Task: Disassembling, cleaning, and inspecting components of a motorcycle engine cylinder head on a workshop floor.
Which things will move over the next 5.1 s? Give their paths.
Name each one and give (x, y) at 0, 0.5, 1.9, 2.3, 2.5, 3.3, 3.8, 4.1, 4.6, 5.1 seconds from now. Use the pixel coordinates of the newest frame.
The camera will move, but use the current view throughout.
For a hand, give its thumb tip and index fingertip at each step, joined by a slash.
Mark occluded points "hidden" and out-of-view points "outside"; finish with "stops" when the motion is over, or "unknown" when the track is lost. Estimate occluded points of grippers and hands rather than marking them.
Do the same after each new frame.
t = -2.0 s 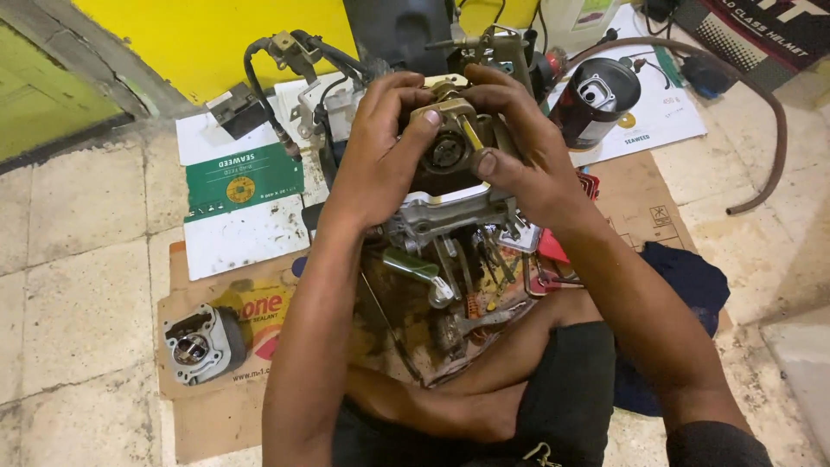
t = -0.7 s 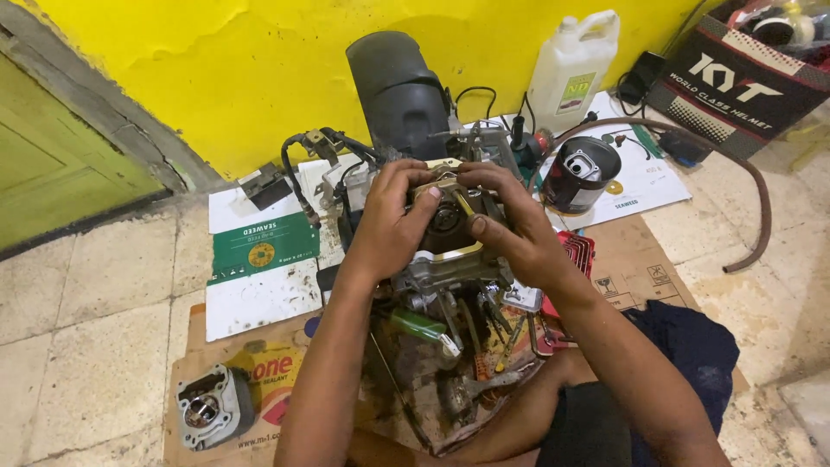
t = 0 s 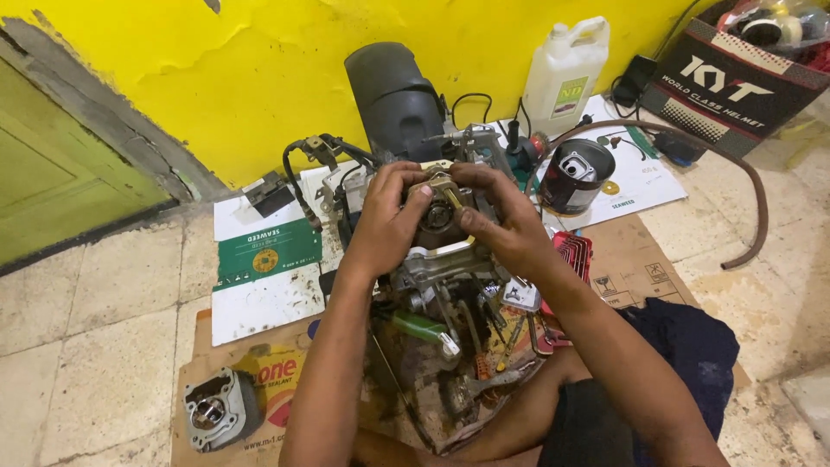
metal rocker arm: hidden hidden hidden hidden hidden (533, 271) (533, 271) (530, 258) (524, 226) (514, 168)
left hand: (428, 188)/(428, 181) (421, 185)/(427, 189) (420, 186)/(427, 182) (422, 186)/(425, 195) (422, 187)/(426, 194) (422, 190)/(423, 181) (421, 237)/(411, 200) (402, 277)/(380, 256) (412, 335)/(397, 321) (453, 268)/(430, 248)
right hand: (459, 217)/(453, 177) (461, 213)/(454, 173) (455, 201)/(451, 179) (450, 197)/(452, 177) (449, 199)/(452, 179) (559, 185)/(551, 196) (543, 271)/(546, 268) (521, 281)/(534, 278) (526, 266)/(534, 249) (521, 173)/(511, 138)

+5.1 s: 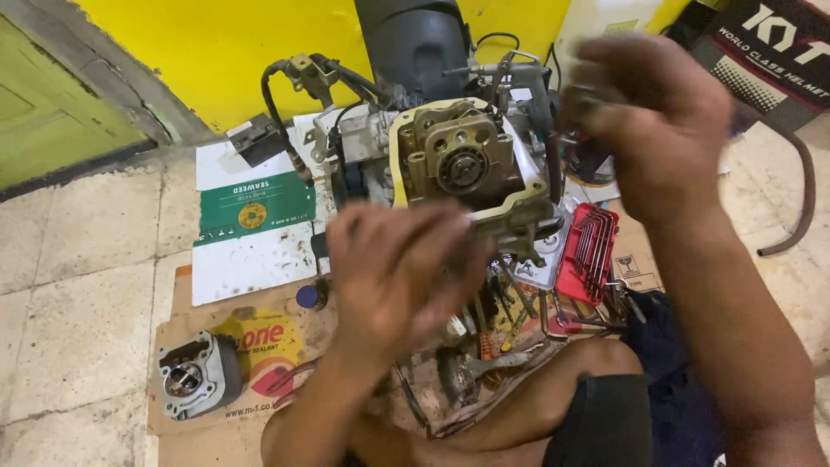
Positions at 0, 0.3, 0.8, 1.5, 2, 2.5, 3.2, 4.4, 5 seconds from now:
metal rocker arm: (584, 106) (429, 68) (413, 84) (416, 113) (413, 128) (417, 129) (419, 134) (421, 127) (423, 125)
left hand: (484, 244)/(459, 215) (448, 121)/(417, 100) (398, 105)/(389, 91) (399, 133)/(397, 127) (396, 141)/(396, 138) (401, 142)/(401, 143) (407, 144)/(408, 141) (412, 145)/(420, 125) (402, 142)/(422, 124)
right hand: (591, 115)/(586, 59) (435, 71)/(426, 37) (464, 75)/(425, 71) (451, 105)/(429, 100) (444, 115)/(429, 113) (453, 104)/(433, 108) (450, 115)/(423, 121) (464, 116)/(428, 120) (459, 122)/(433, 110)

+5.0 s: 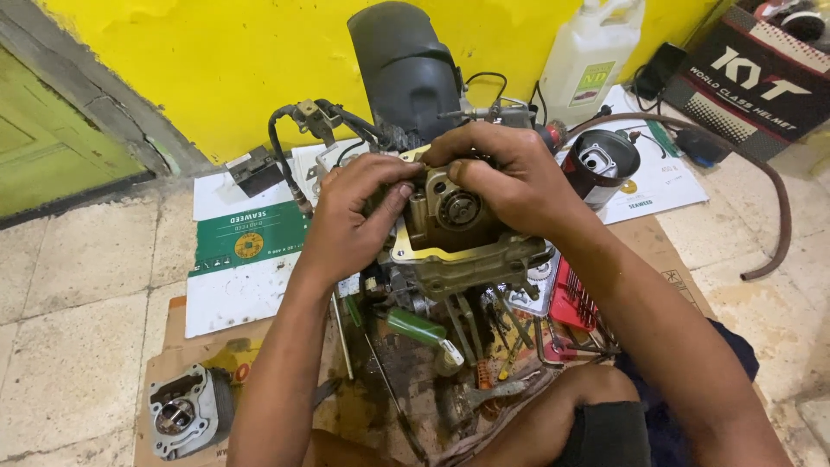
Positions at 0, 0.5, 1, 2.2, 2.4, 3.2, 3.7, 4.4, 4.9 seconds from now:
left hand: (404, 184)/(422, 169) (399, 190)/(418, 172) (425, 207)/(419, 161) (439, 215)/(432, 158) (440, 211)/(434, 161) (440, 213)/(438, 159) (438, 214)/(439, 160) stops
right hand: (457, 167)/(432, 155) (454, 165)/(434, 155) (456, 160)/(437, 158) (614, 196)/(611, 173) (559, 271)/(557, 277) (580, 241)/(582, 244) (477, 216)/(483, 205) (468, 231)/(453, 169) (465, 226)/(445, 182)

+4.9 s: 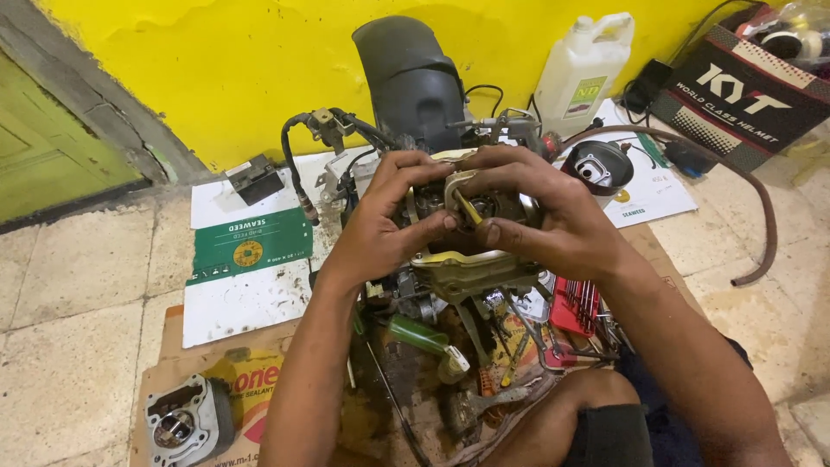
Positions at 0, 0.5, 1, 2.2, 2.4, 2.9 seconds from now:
left hand: (449, 218)/(452, 169) (449, 217)/(452, 168) (444, 211)/(447, 169) (422, 187)/(426, 182) (422, 187)/(430, 183) (424, 188)/(434, 183)
right hand: (485, 230)/(465, 189) (480, 222)/(462, 186) (479, 220)/(481, 208) (479, 218)/(492, 212) (478, 216)/(490, 214) (480, 217)/(497, 215)

